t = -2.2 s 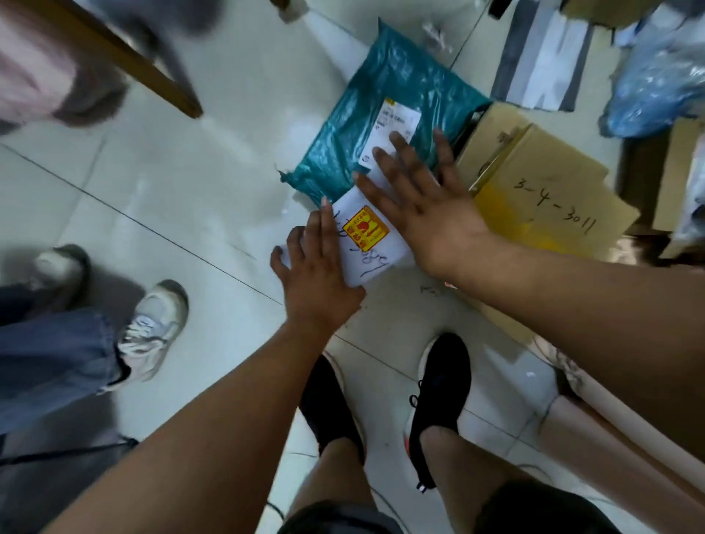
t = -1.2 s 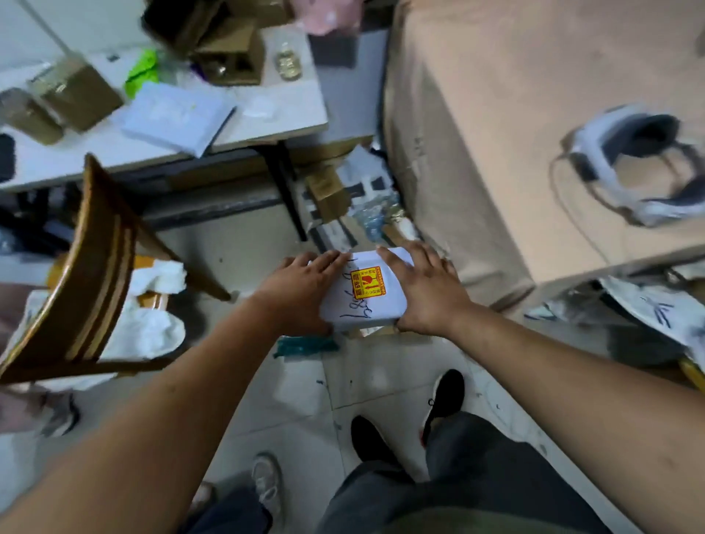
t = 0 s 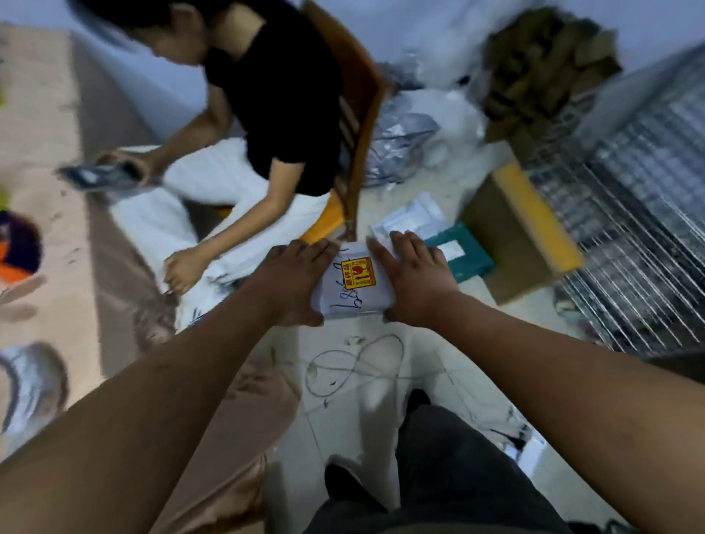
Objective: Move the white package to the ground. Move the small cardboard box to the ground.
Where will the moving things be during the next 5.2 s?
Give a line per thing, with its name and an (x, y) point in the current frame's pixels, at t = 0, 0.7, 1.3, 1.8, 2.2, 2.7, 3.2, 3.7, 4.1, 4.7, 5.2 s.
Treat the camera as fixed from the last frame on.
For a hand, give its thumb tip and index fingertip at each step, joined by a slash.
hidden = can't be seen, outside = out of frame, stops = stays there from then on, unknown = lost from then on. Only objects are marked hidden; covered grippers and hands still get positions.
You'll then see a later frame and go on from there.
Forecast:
white package with yellow sticker: (354, 280) (476, 197) (451, 184) (426, 215) (424, 221) (422, 221) (422, 221) (422, 221) (422, 221) hidden hidden
left hand: (325, 324)/(336, 240) (446, 218)/(472, 170) (433, 206)/(447, 169) (420, 234)/(418, 204) (422, 239)/(416, 211) (446, 192)/(450, 181) (543, 108)/(551, 98) (690, 102)/outside outside outside outside
right hand: (378, 315)/(374, 232) (479, 234)/(504, 174) (464, 201)/(469, 170) (438, 226)/(434, 201) (433, 231)/(431, 208) (455, 196)/(461, 167) (546, 108)/(572, 84) (695, 130)/outside outside outside outside

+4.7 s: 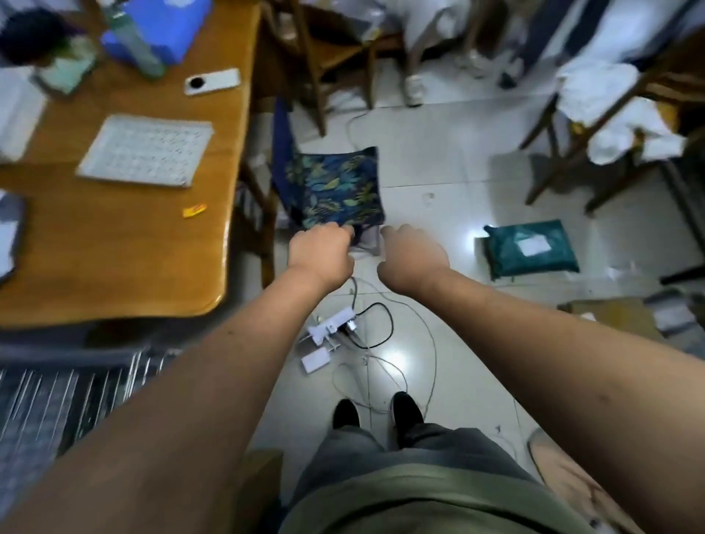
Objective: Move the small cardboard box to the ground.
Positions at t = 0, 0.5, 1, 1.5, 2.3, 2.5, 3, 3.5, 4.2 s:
small cardboard box with yellow tape marked 3-4-3011: (617, 317) (617, 317) (617, 317) (617, 317) (617, 317) (617, 317) (624, 341) (691, 318) outside
left hand: (348, 254)/(348, 236) (522, 282)/(530, 268) (630, 293)/(645, 281) (665, 268)/(689, 262) (652, 306)/(685, 295) (631, 313)/(661, 304) (607, 329)/(639, 325) (667, 309)/outside outside
right hand: (387, 264)/(388, 241) (570, 333)/(585, 307) (672, 343)/(689, 326) outside (666, 342)/outside (643, 343)/(680, 352) (609, 346)/(650, 363) (673, 329)/outside outside

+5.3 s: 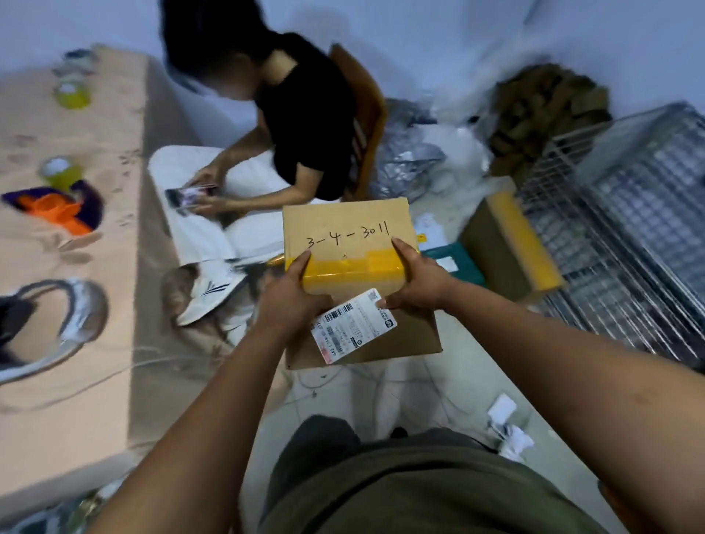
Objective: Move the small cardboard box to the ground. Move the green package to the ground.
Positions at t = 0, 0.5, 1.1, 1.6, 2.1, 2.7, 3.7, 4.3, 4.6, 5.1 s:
small cardboard box with yellow tape marked 3-4-3011: (358, 281) (445, 231) (488, 216) (466, 242) (461, 255) (501, 212) hidden hidden hidden hidden
left hand: (334, 300)/(305, 249) (421, 233)/(425, 191) (477, 210)/(480, 183) (457, 238)/(463, 216) (453, 250)/(463, 235) (544, 222)/(570, 212) (626, 494)/(650, 523) outside outside outside
right hand: (377, 306)/(396, 237) (447, 257)/(502, 226) (489, 235)/(524, 228) (459, 257)/(491, 255) (462, 270)/(481, 270) (553, 237)/(578, 245) (586, 511)/outside outside outside outside

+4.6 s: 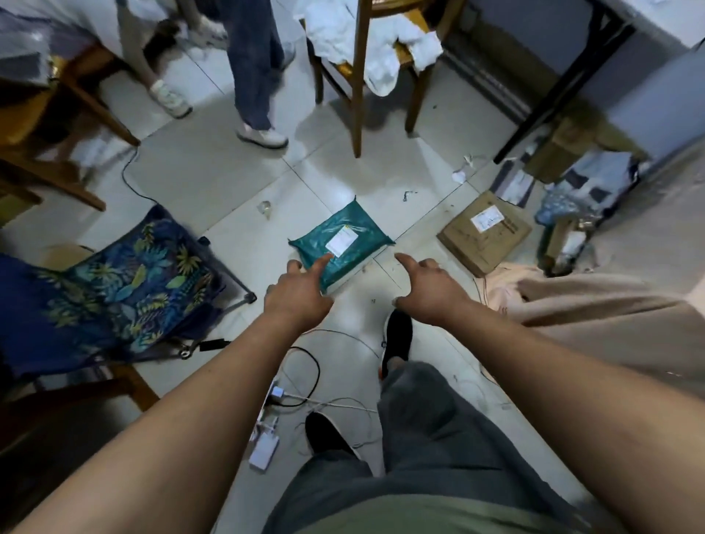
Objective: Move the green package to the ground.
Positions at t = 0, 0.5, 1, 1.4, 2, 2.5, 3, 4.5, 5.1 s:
green plastic package: (342, 242) (342, 242) (339, 238) (338, 238) (329, 222) (285, 214) (174, 441) outside outside
left hand: (332, 295)/(327, 252) (344, 238)/(333, 211) (328, 261)/(316, 240) (338, 258)/(316, 237) (337, 238)/(309, 217) (305, 238)/(250, 217) (226, 458)/(115, 492) outside outside
right hand: (395, 302)/(399, 253) (393, 225)/(388, 192) (365, 244)/(366, 218) (356, 247)/(358, 214) (350, 233)/(349, 196) (322, 221)/(302, 168) (241, 422)/(159, 358) outside outside

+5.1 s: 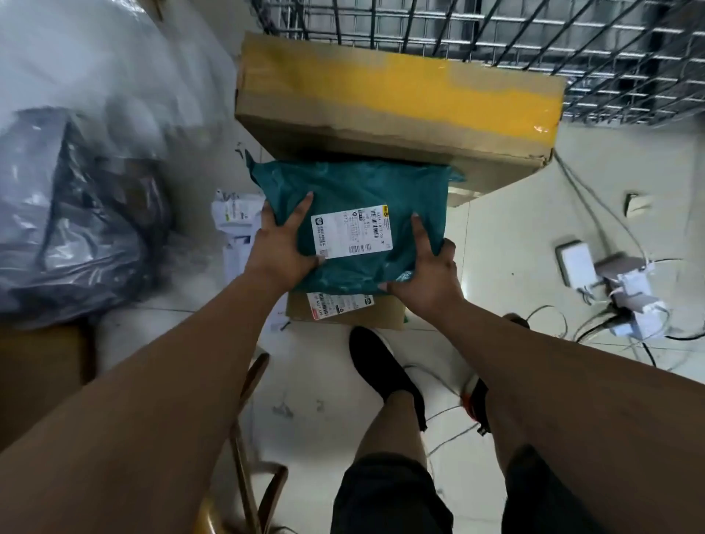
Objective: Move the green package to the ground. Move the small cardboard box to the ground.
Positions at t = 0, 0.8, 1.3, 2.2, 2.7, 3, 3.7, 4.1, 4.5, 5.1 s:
green plastic package: (352, 228) (361, 245) stops
left hand: (325, 258)/(308, 191) outside unknown
right hand: (378, 285)/(419, 214) outside unknown

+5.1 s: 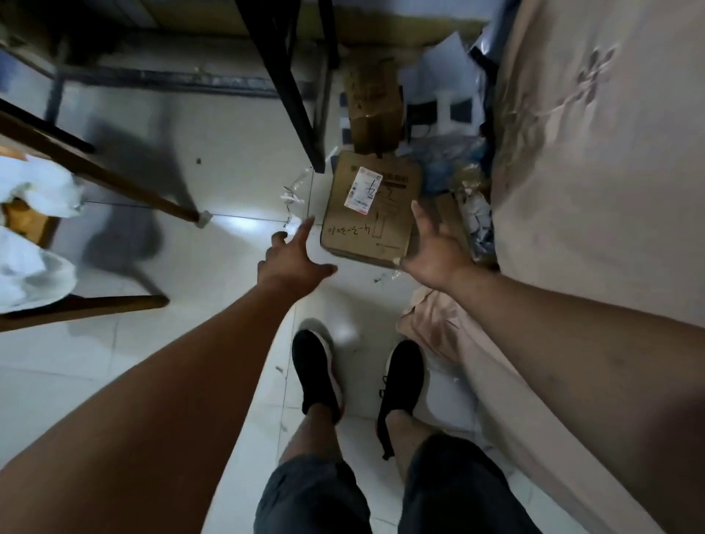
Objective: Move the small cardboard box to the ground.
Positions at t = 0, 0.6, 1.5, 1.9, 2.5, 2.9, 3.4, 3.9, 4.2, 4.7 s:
small cardboard box with noodle maker print: (371, 208) (371, 205) (337, 250) (242, 251) hidden hidden hidden hidden hidden hidden
left hand: (337, 266)/(309, 216) (347, 229)/(326, 196) (319, 286)/(286, 223) (156, 393)/(44, 193) unknown
right hand: (396, 260)/(418, 199) (388, 244)/(409, 207) (357, 304)/(384, 229) (278, 428)/(333, 172) unknown

